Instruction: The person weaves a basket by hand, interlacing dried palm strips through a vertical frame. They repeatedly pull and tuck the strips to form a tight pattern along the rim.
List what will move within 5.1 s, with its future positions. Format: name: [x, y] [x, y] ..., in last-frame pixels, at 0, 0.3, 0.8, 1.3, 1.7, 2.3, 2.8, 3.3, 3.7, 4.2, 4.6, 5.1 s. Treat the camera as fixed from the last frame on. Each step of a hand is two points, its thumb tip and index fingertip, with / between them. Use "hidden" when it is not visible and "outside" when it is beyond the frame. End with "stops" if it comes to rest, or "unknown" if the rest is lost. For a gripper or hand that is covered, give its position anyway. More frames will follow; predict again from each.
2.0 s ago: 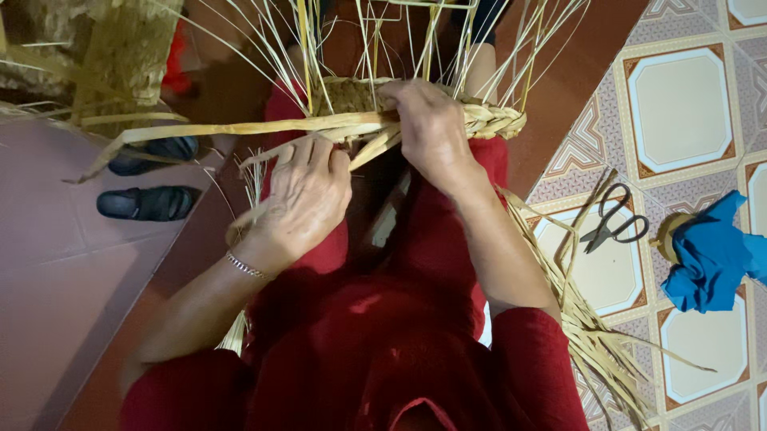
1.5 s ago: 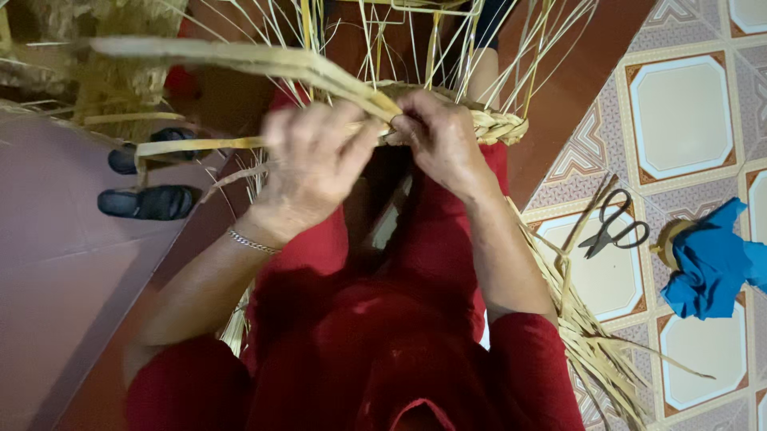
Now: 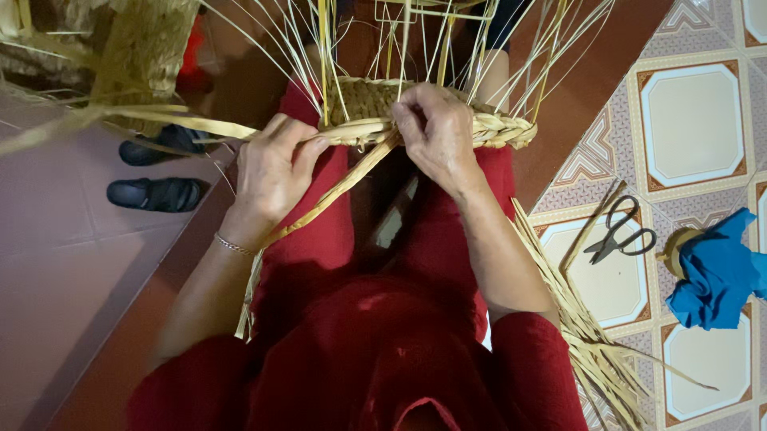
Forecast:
woven basket with wire frame: [425, 81] [427, 81] [425, 81] [428, 76] [432, 78] [431, 77] [426, 77] [425, 81] [426, 80] [420, 76] [428, 72] [426, 65]
left hand: [325, 138]/[316, 134] [325, 172]/[308, 138] [302, 132]/[293, 123] [344, 102]/[337, 107] [354, 138]/[358, 136] [337, 122]/[317, 105] [316, 115]/[298, 112] [328, 178]/[321, 170] [306, 109]/[305, 103] [321, 152]/[311, 147] [324, 98]/[326, 82] [328, 76]/[333, 47]
right hand: [396, 104]/[402, 104] [400, 100]/[401, 81] [384, 137]/[378, 117] [390, 117]/[392, 109] [383, 108]/[382, 108] [359, 121]/[369, 116] [364, 105]/[374, 105] [349, 123]/[342, 116] [342, 126]/[347, 116] [345, 140]/[345, 111] [344, 95]/[351, 68] [340, 114]/[335, 108]

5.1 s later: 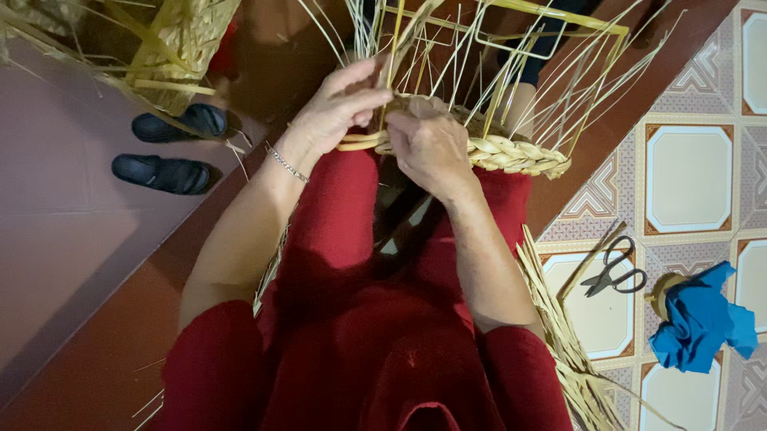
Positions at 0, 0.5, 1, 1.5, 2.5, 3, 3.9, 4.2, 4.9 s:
woven basket with wire frame: [485, 96] [485, 100] [489, 104] [470, 90] [477, 81] [496, 29] [504, 116] [510, 135] [519, 142]
left hand: [389, 90]/[395, 63] [303, 95]/[321, 139] [197, 82]/[213, 92] [340, 146]/[331, 157] [336, 91]/[332, 64] [304, 128]/[299, 108] [370, 123]/[354, 95] [370, 130]/[352, 102] [527, 227]/[541, 223]
right hand: [395, 129]/[390, 122] [404, 119]/[400, 105] [406, 122]/[402, 103] [404, 102]/[407, 79] [376, 113]/[382, 87] [487, 22]/outside [630, 214]/[664, 190] [624, 229]/[629, 217] [622, 231]/[627, 227]

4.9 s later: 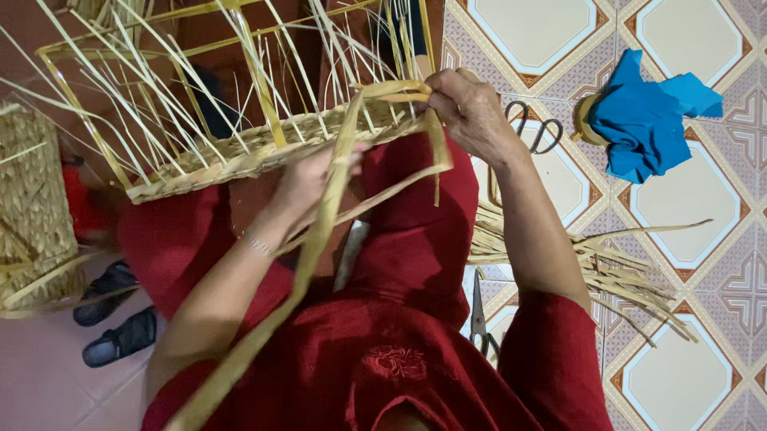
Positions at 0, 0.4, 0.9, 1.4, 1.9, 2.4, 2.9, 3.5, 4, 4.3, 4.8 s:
woven basket with wire frame: [264, 102] [270, 99] [269, 94] [262, 93] [263, 93] [264, 94] [269, 94] [265, 90] [255, 89] [255, 85] [254, 78]
left hand: [351, 161]/[358, 149] [400, 104]/[402, 87] [408, 169]/[420, 146] [382, 128]/[374, 109] [399, 125]/[379, 100] [380, 105]/[381, 90] [418, 120]/[403, 115] [379, 137]/[377, 124] [384, 117]/[386, 106] [378, 104]/[366, 78] [373, 113]/[384, 110]
right hand: [424, 100]/[424, 94] [423, 115]/[423, 107] [416, 101]/[417, 95] [417, 114]/[412, 104] [425, 101]/[424, 100] [426, 96]/[427, 97] [428, 99]/[433, 94] [416, 77]/[426, 66] [406, 83]/[394, 84] [398, 94]/[395, 90] [394, 86]/[391, 80]

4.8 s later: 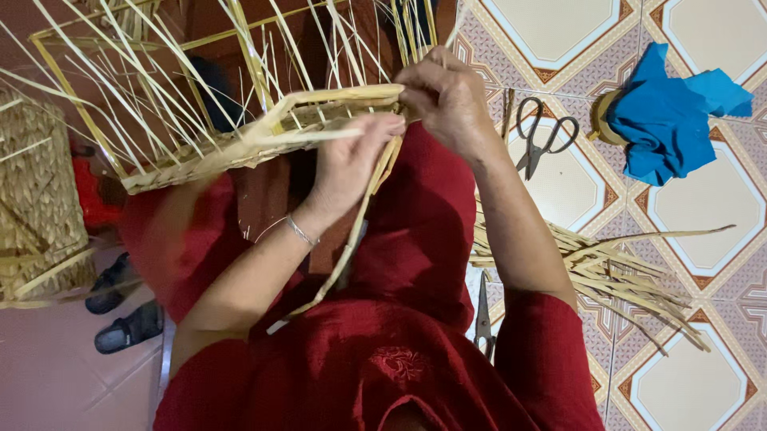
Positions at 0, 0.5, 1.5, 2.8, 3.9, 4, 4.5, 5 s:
woven basket with wire frame: [258, 86] [263, 92] [248, 75] [259, 76] [251, 64] [252, 65] [255, 69] [244, 63]
dried palm strip: hidden hidden [495, 118] [337, 145] [376, 205] [380, 208] [353, 234] [322, 221]
left hand: [381, 123]/[394, 118] [361, 118]/[345, 112] [332, 99]/[320, 109] [302, 121]/[324, 118] [387, 80]/[381, 81] [389, 82]/[386, 81] [342, 163]/[380, 152] [303, 100]/[317, 99]
right hand: [405, 91]/[402, 86] [403, 108]/[404, 105] [485, 88]/[486, 82] [399, 171]/[394, 164] [398, 79]/[399, 79] [400, 77]/[402, 75] [382, 58]/[384, 55] [385, 103]/[372, 81]

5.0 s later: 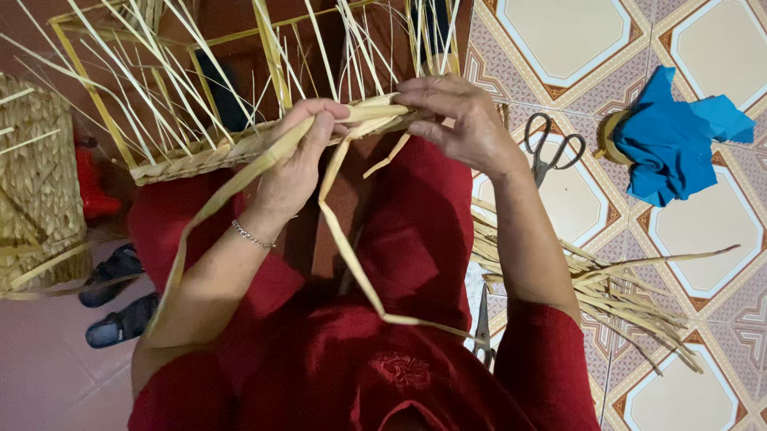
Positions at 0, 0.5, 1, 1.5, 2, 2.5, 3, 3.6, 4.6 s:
dried palm strip: [340, 239] [345, 239] [349, 237] [356, 237] [356, 236] [353, 243] [347, 251] [291, 263] [227, 230]
left hand: [330, 119]/[343, 118] [359, 107]/[364, 92] [370, 93]/[381, 103] [357, 131]/[347, 99] [352, 137]/[336, 141] [377, 182]/[360, 160] [376, 148]/[372, 133] [359, 136]/[363, 117] [328, 135]/[323, 132]
right hand: [408, 124]/[398, 102] [413, 98]/[411, 92] [410, 89]/[408, 84] [402, 100]/[395, 101] [397, 87]/[403, 98] [391, 85]/[394, 82] [385, 105]/[381, 99] [389, 103]/[391, 98] [385, 100]/[383, 94]

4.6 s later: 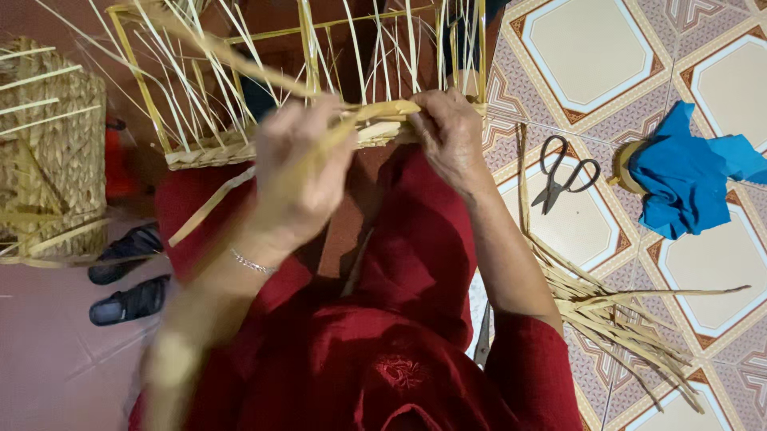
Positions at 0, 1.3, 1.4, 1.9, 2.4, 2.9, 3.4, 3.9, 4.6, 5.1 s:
woven basket with wire frame: [312, 74] [313, 76] [314, 76] [316, 75] [314, 72] [316, 73] [317, 74] [319, 77] [304, 107] [312, 102]
dried palm strip: [246, 221] [206, 160] [205, 172] [216, 179] [207, 187] [246, 216] hidden hidden hidden hidden
dried palm strip: [524, 201] [524, 201] [524, 201] [524, 201] [524, 201] [524, 201] [524, 201] [524, 201] [515, 188] [490, 189]
left hand: [353, 139]/[347, 136] [348, 139]/[330, 123] [347, 140]/[332, 131] [355, 171]/[347, 140] [338, 109]/[329, 81] [355, 105]/[361, 113] [325, 135]/[312, 128] [308, 139]/[288, 140] [286, 158]/[288, 154] [353, 190]/[352, 179]
right hand: [409, 112]/[408, 106] [392, 121]/[397, 123] [398, 111]/[403, 116] [399, 97]/[405, 81] [382, 121]/[380, 106] [385, 109]/[384, 101] [372, 123]/[375, 120] [371, 106]/[379, 94] [515, 173]/[520, 167] [489, 184]/[492, 185]

